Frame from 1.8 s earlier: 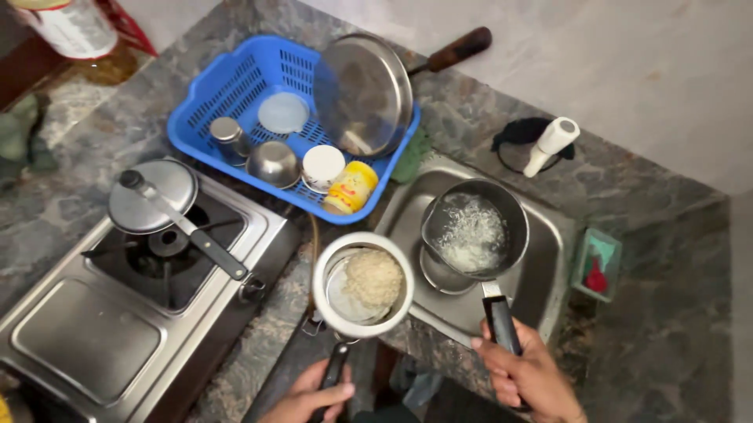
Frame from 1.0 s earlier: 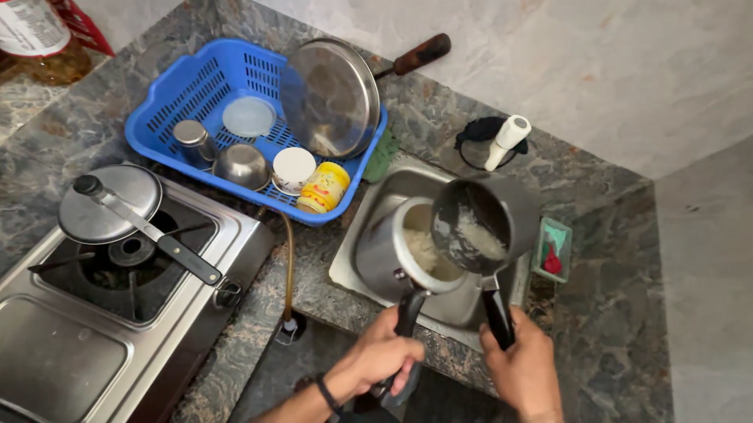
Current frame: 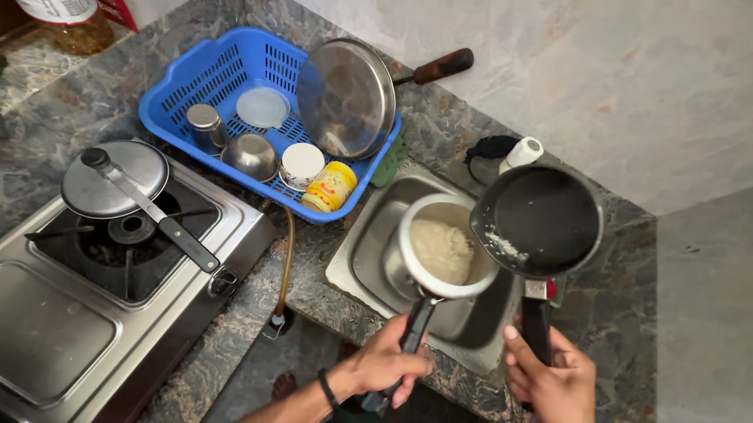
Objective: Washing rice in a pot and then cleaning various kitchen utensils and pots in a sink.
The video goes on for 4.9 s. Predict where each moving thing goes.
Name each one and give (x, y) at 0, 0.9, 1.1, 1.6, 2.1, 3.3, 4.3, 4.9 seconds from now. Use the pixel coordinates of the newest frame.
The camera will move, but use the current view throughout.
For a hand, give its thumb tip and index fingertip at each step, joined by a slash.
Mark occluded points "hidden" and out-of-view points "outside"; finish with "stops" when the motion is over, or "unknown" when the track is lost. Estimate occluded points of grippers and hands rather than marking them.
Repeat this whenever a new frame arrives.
black saucepan: (539, 223) (473, 233) (472, 229) (461, 219) (474, 223) (483, 235) (473, 232) (458, 238)
aluminium pressure cooker: (442, 248) (336, 289) (335, 292) (315, 254) (315, 254) (315, 254) (387, 271) (405, 257)
left hand: (429, 367)/(421, 340) (339, 419)/(332, 392) (350, 412)/(337, 390) (407, 278)/(406, 243) (543, 163)/(518, 150) (524, 170)/(578, 150) (388, 380)/(385, 345) (419, 372)/(414, 342)
right hand: (510, 332)/(513, 324) (478, 301)/(473, 304) (477, 295)/(473, 297) (473, 287)/(466, 289) (473, 284)/(463, 282) (460, 288)/(460, 296) (465, 339)/(464, 329) (484, 346)/(503, 318)

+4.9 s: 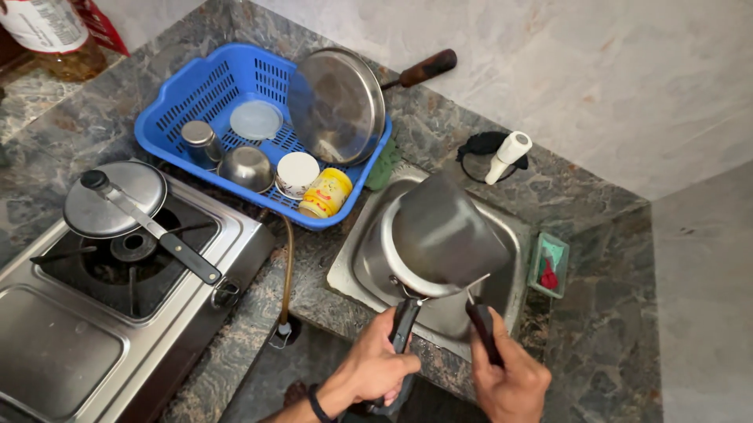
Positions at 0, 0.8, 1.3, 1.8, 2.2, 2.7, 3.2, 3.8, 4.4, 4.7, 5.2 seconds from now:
black saucepan: (447, 233) (448, 231) (402, 230) (382, 235) (378, 237) (368, 235) (358, 229) (351, 220) (347, 218) (343, 223) (354, 227)
aluminium pressure cooker: (398, 254) (334, 300) (328, 304) (299, 292) stops
left hand: (416, 362)/(410, 334) (334, 421)/(339, 383) (356, 418)/(350, 372) (365, 286)/(363, 234) (362, 262)/(359, 217) (345, 271)/(350, 260) (338, 268)/(350, 258) (339, 257)/(348, 238) (341, 268)/(357, 248) (327, 292)/(346, 261) (319, 297)/(341, 249)
right hand: (478, 334)/(494, 307) (458, 335)/(455, 330) (433, 330)/(437, 342) (423, 336)/(428, 349) (416, 334)/(410, 328) (416, 333)/(409, 316) (416, 329)/(413, 306) (411, 318)/(413, 291) (413, 317)/(415, 290) (407, 317)/(409, 290) (413, 318)/(417, 295)

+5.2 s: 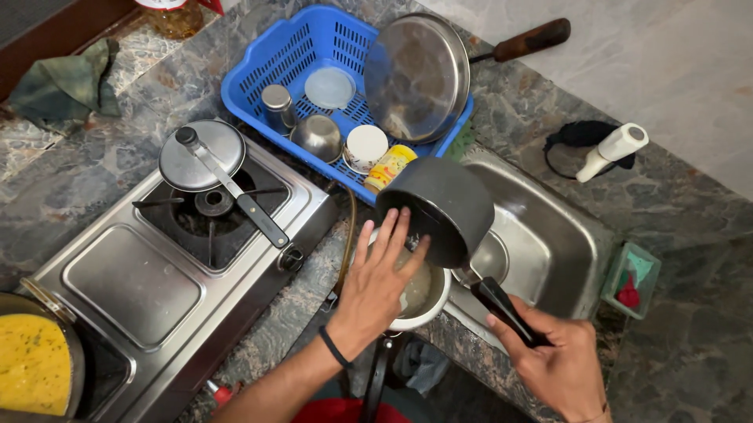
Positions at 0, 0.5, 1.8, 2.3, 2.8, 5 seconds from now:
black saucepan: (437, 211) (433, 210) (526, 221) (523, 226) (527, 219) hidden
aluminium pressure cooker: (412, 288) (412, 288) (412, 288) (412, 288) (412, 288) (151, 183)
pressure cooker lid with black handle: (202, 155) (202, 155) (202, 155) (176, 152) (307, 77) (315, 100)
left hand: (393, 280)/(424, 234) (399, 281)/(422, 241) (382, 277)/(379, 266) (257, 211)/(215, 217) (337, 139)/(309, 134) (220, 280)/(200, 284)
right hand: (492, 319)/(498, 295) (493, 320)/(498, 292) (544, 337)/(543, 336) (540, 323)/(541, 335) (546, 322)/(543, 326) unknown

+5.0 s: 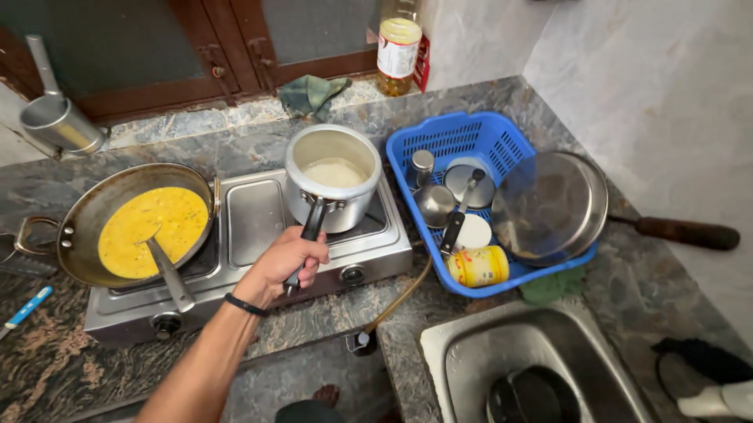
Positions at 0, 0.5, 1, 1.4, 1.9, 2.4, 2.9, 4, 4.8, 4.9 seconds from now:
black saucepan: hidden hidden hidden (602, 409) outside outside (633, 407) outside outside outside
aluminium pressure cooker: (333, 179) (331, 172) (334, 195) stops
left hand: (329, 256)/(318, 250) (328, 248)/(319, 239) (400, 232)/(361, 193) outside outside outside/(564, 414) outside/(578, 417) outside outside outside

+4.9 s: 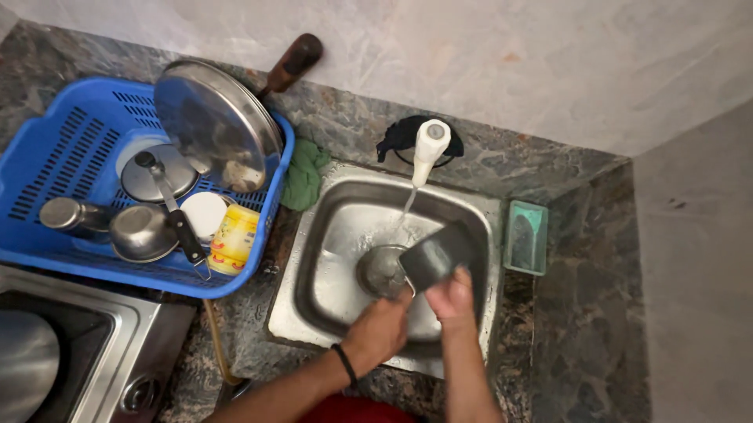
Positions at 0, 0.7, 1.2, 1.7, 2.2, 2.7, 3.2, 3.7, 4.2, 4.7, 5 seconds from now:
black saucepan: (437, 257) (420, 254) (427, 265) (434, 268) (425, 263) (432, 263) (450, 251) (419, 236) (401, 224) (390, 217) (392, 217)
red scrubber: hidden hidden hidden hidden (439, 257) (450, 261) (460, 264) (470, 268) (515, 231) stops
left hand: (395, 314)/(401, 297) (406, 312)/(403, 300) (410, 326)/(409, 310) (413, 338)/(413, 315) (416, 321)/(406, 291) (418, 312)/(406, 306) (401, 317)/(401, 298) (394, 288)/(398, 277) (383, 281)/(371, 272) (387, 278)/(382, 262) (380, 281)/(381, 262)
right hand: (450, 265)/(442, 247) (436, 311)/(422, 284) (432, 262)/(432, 256) (425, 262)/(426, 257) (451, 252)/(445, 247) (457, 244)/(460, 231) (466, 225)/(450, 220) (480, 246)/(469, 247) (458, 234)/(463, 208) (381, 182)/(393, 187) (393, 189)/(401, 179)

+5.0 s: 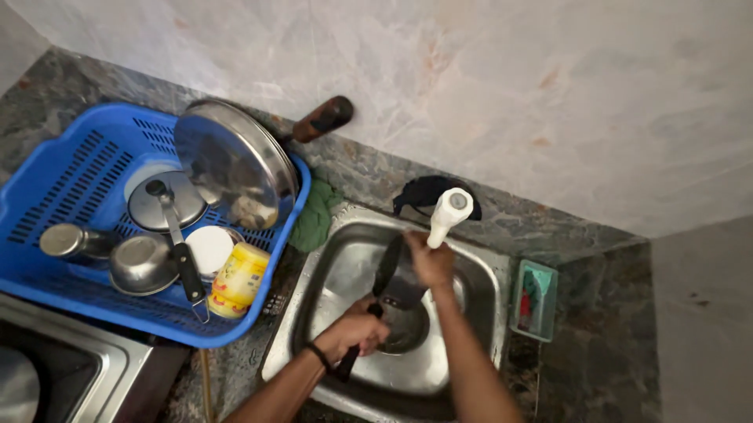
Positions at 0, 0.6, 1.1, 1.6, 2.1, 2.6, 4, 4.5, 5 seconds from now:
black saucepan: (401, 273) (411, 273) (496, 292) (413, 277) (426, 280) (419, 282) (401, 274) (414, 275) (413, 280)
left hand: (382, 339)/(384, 318) (383, 308)/(372, 298) (438, 271)/(437, 263) (387, 312)/(374, 303) (393, 346)/(395, 334) (397, 347)/(393, 330) (387, 344)/(376, 331) (398, 338)/(387, 327) (394, 333)/(391, 326)
right hand: (405, 245)/(414, 234) (447, 246)/(420, 248) (528, 300)/(507, 280) (450, 255)/(427, 253) (402, 248)/(412, 250) (402, 252)/(408, 261) (409, 319)/(403, 313) (416, 313)/(409, 309) (412, 320)/(406, 312)

